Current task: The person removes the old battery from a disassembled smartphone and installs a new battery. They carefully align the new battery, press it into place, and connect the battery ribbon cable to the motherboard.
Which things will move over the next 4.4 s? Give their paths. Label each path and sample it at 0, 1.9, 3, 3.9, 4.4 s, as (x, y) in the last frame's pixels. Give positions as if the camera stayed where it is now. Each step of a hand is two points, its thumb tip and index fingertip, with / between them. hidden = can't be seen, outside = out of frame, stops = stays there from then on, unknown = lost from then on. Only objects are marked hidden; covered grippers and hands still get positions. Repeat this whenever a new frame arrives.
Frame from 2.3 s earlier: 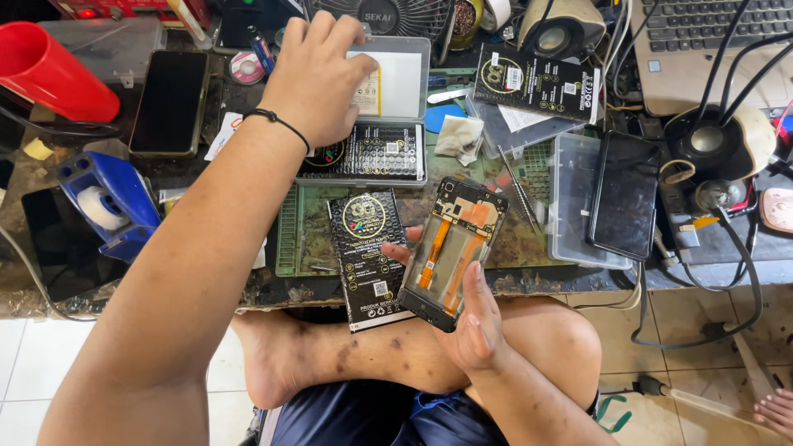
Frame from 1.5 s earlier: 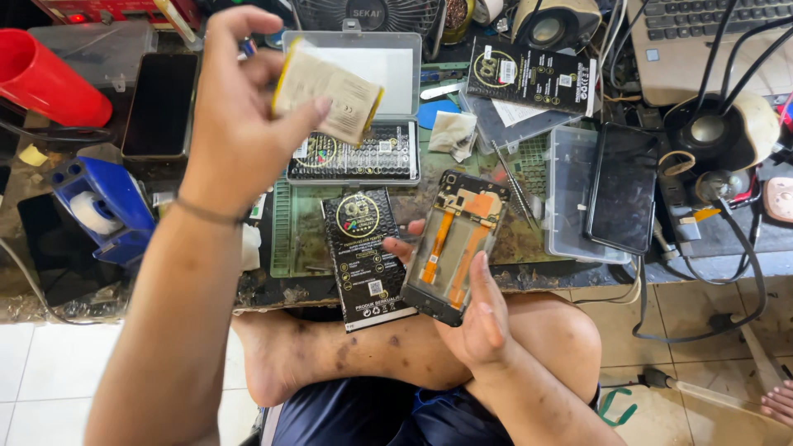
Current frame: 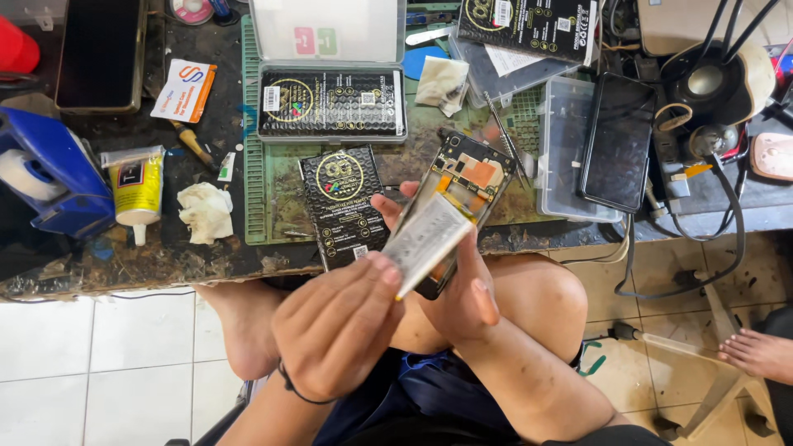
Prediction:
opened black smartphone: (456, 208) (400, 272) (394, 264) (395, 264) (407, 249)
silver phone battery with yellow edges: (424, 244) (317, 194) stops
left hand: (404, 311)/(399, 282) (364, 266)/(361, 229) (376, 273)/(372, 231) (371, 259)/(372, 230) (315, 239)/(295, 194)
right hand: (490, 313)/(430, 194) (406, 302)/(403, 331) (437, 314)/(410, 246) (336, 250)/(381, 248) (449, 266)/(373, 239)

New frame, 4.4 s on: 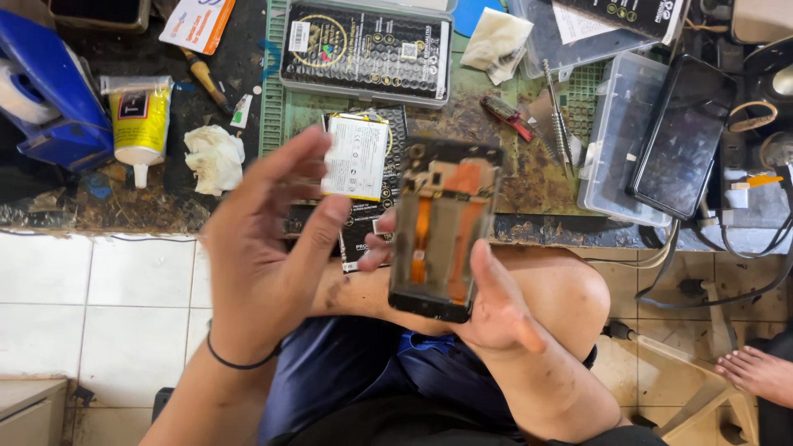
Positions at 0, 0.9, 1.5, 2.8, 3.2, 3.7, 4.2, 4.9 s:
opened black smartphone: (444, 230) (502, 197) (507, 202) (498, 205) (495, 206) (490, 203) (493, 204) (497, 201)
silver phone battery with yellow edges: (354, 157) (356, 103) (485, 226) (488, 214) stops
left hand: (348, 208)/(329, 153) (323, 142)/(336, 114) (463, 290)/(468, 272) (468, 290)/(496, 252) (473, 289)/(496, 251) (484, 291)/(495, 246) (483, 293)/(497, 248) (494, 293)/(501, 251)
right hand: (492, 257)/(405, 214) (543, 216)/(477, 171) (536, 228)/(454, 177) (516, 237)/(460, 180) (511, 240)/(455, 180) (511, 233)/(449, 178) (518, 236)/(451, 178) (515, 340)/(446, 192)

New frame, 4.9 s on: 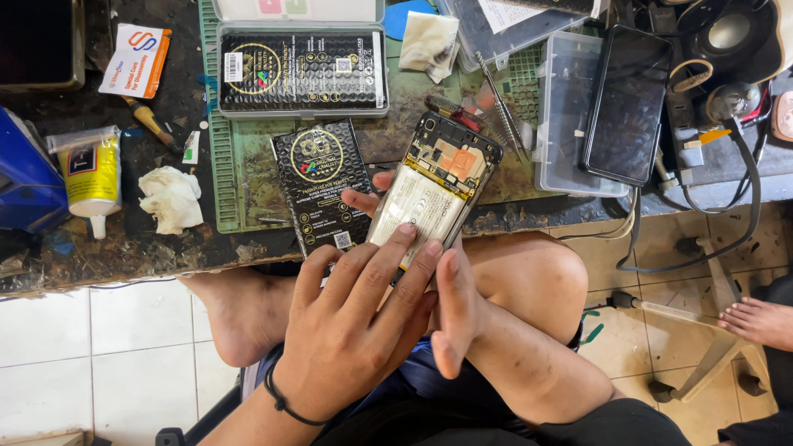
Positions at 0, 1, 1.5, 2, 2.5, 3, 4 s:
opened black smartphone: (432, 202) (404, 241) (396, 249) (382, 246) (369, 257) (378, 243) (386, 250)
silver phone battery with yellow edges: (418, 217) (400, 266) (393, 276) (381, 269) (373, 277) (380, 265) (383, 263)
left hand: (436, 294)/(436, 251) (367, 265)/(357, 254) (359, 271)/(357, 262) (353, 267)/(349, 256) (341, 265)/(331, 275) (357, 268)/(348, 283) (370, 277)/(351, 260)
right hand: (463, 336)/(387, 199) (432, 341)/(434, 275) (416, 351)/(420, 282) (397, 278)/(391, 245) (381, 285)/(381, 260) (392, 268)/(391, 251) (396, 277)/(395, 249)

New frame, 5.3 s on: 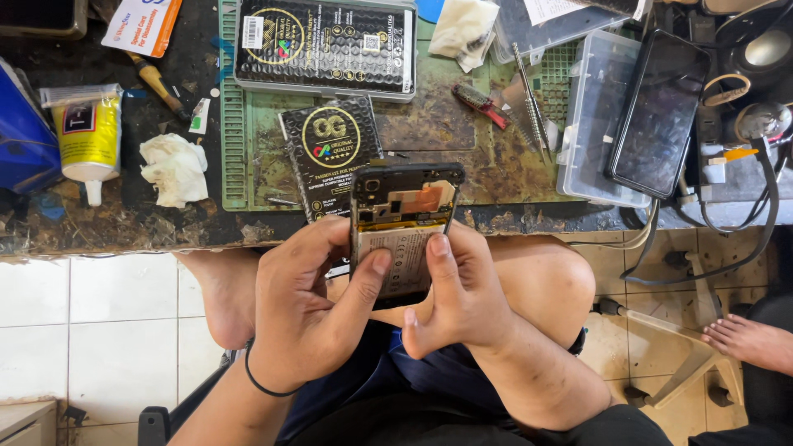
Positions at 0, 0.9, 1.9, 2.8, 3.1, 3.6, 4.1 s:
opened black smartphone: (401, 232) (362, 212) (393, 231) (376, 224) (400, 231) (402, 224) (410, 225)
silver phone battery with yellow edges: (399, 259) (366, 242) (392, 262) (378, 253) (398, 261) (399, 256) (404, 257)
left hand: (381, 258)/(377, 256) (346, 233)/(354, 215) (376, 259)/(378, 242) (361, 246)/(371, 232) (382, 259)/(385, 249) (383, 256)/(383, 246) (372, 246)/(364, 280)
right hand: (404, 310)/(428, 243) (390, 335)/(398, 288) (398, 316)/(435, 259) (398, 349)/(414, 285) (402, 306)/(439, 269) (391, 282)/(412, 267) (394, 298)/(436, 255)

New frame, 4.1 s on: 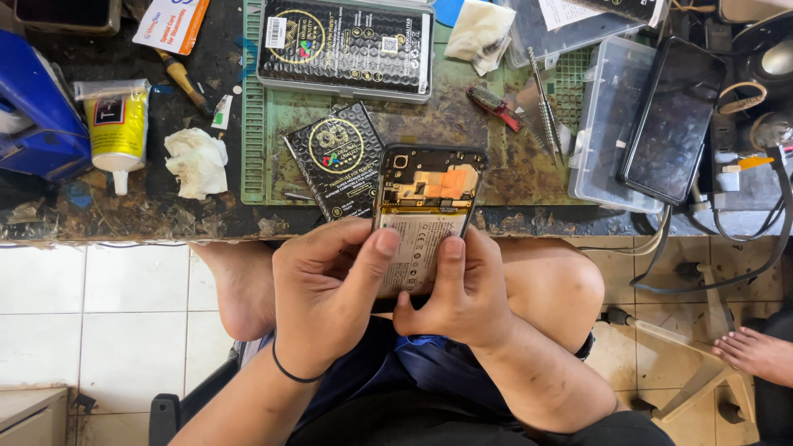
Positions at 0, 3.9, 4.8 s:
opened black smartphone: (424, 222) (417, 225) (389, 248)
silver phone battery with yellow edges: (416, 253) (410, 254) (387, 273)
left hand: (387, 239)/(378, 273) (386, 242)/(377, 198) (399, 244)/(400, 231)
right hand: (404, 294)/(449, 252) (395, 287)/(426, 261) (389, 291)/(405, 275)

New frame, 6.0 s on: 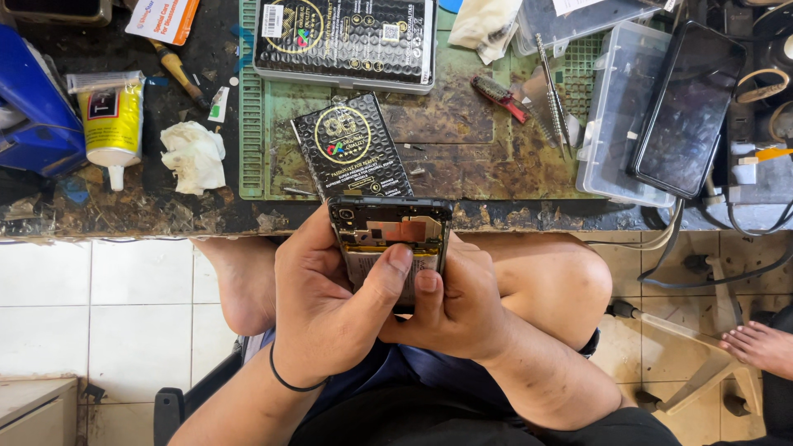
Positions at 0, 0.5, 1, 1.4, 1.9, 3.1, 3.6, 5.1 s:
opened black smartphone: (390, 251) (389, 253) (401, 239) (428, 233) (432, 268) (391, 253) stops
silver phone battery with yellow edges: (377, 273) (373, 273) (399, 270) (422, 254) (424, 283) (401, 283) (396, 288) (395, 278)
left hand: (402, 253)/(401, 237) (402, 258)/(403, 221) (402, 251)/(392, 204) (402, 264)/(393, 248) (408, 293)/(397, 284) (393, 252)/(366, 181) (387, 251)/(361, 193) (378, 245)/(381, 248)
right hand: (396, 285)/(401, 269) (394, 290)/(395, 257) (393, 296)/(432, 280) (412, 312)/(452, 260) (445, 302)/(427, 253) (401, 348)/(407, 261) (401, 351)/(407, 268) (394, 328)/(401, 233)

